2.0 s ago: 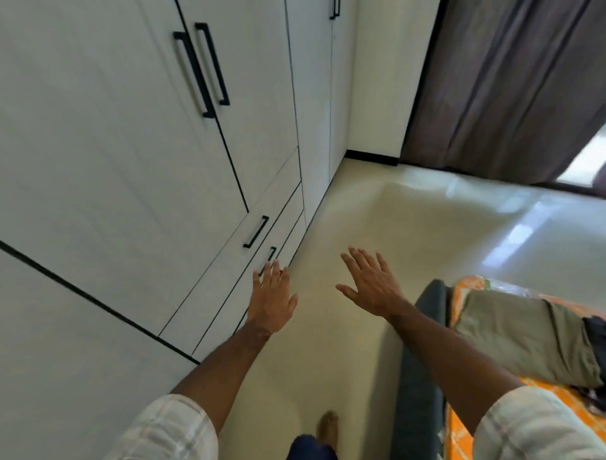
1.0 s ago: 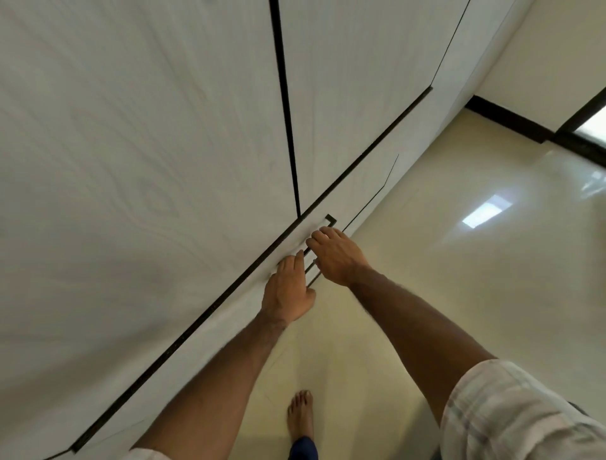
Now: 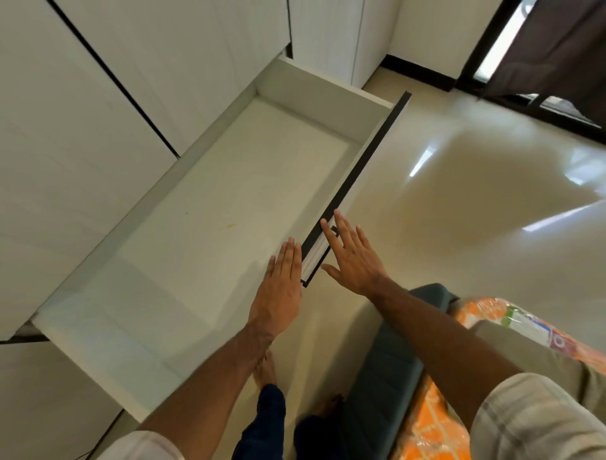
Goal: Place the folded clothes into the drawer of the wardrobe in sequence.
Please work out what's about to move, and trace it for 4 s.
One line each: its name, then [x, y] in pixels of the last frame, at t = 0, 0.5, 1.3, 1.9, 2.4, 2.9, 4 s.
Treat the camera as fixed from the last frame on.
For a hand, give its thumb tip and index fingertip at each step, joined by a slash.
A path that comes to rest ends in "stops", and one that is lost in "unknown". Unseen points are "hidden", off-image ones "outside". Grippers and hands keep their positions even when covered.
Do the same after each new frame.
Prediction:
folded khaki trousers: [535, 359] [535, 359] [514, 392] [512, 408] [437, 317] [196, 262] [222, 322]
left hand: [305, 285]/[294, 245] [377, 334]/[388, 302] [537, 376]/[538, 346] [531, 388]/[525, 365] [437, 270]/[424, 273] [141, 243]/[169, 253] [217, 343]/[214, 295]
right hand: [320, 265]/[326, 221] [421, 325]/[438, 287] [543, 439]/[533, 437] [572, 453]/[564, 449] [548, 317]/[535, 308] [171, 227]/[179, 228] [220, 341]/[232, 297]

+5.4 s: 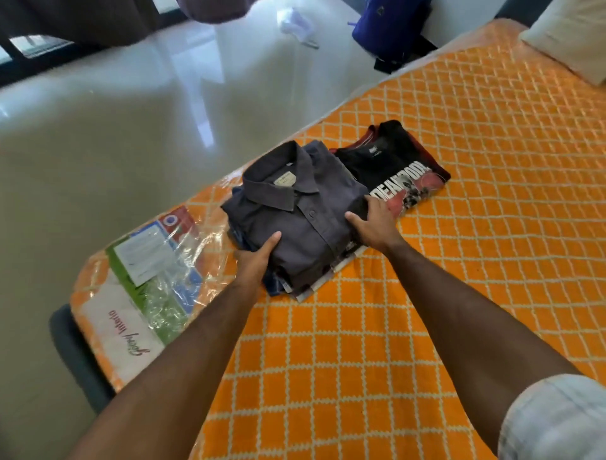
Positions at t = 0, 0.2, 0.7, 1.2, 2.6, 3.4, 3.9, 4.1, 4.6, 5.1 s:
black Deadpool T-shirt: [393, 169] [393, 169] [393, 169] [393, 169] [393, 169] [393, 169] [393, 169] [390, 171] [332, 218] [334, 224]
dark red folded T-shirt: [426, 156] [426, 156] [426, 156] [426, 156] [426, 156] [426, 156] [426, 156] [382, 145] [355, 169] [350, 193]
stack of folded collared shirts, grey on top: [298, 216] [298, 217] [286, 283] [196, 285] outside outside stops
left hand: [283, 231]/[253, 244] [287, 230]/[246, 236] [255, 284]/[247, 270] [136, 307]/[123, 281] outside outside [297, 230]/[298, 201] [300, 235]/[297, 205] [306, 196]/[298, 197] [321, 220]/[312, 216]
right hand: [346, 216]/[365, 200] [334, 216]/[357, 203] [329, 273]/[343, 274] [264, 262]/[281, 250] outside [29, 251]/[74, 207] [365, 222]/[385, 229] [399, 203]/[391, 208] [303, 254]/[301, 254] [368, 218]/[364, 229]

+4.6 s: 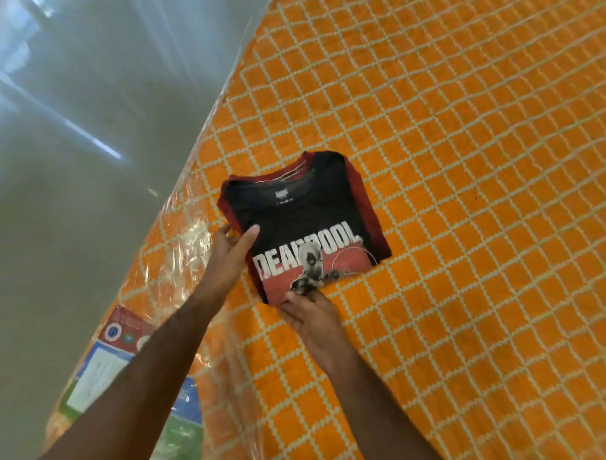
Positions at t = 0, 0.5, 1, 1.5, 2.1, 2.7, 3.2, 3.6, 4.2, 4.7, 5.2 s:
black Deadpool T-shirt: [298, 228] [304, 234] outside hidden hidden hidden outside outside stops
dark red folded T-shirt: [305, 225] [309, 231] outside hidden hidden outside outside outside outside outside hidden
left hand: [255, 227]/[246, 225] [288, 246]/[275, 238] outside unknown
right hand: [288, 295]/[285, 289] [342, 214]/[341, 222] outside/[124, 394] unknown

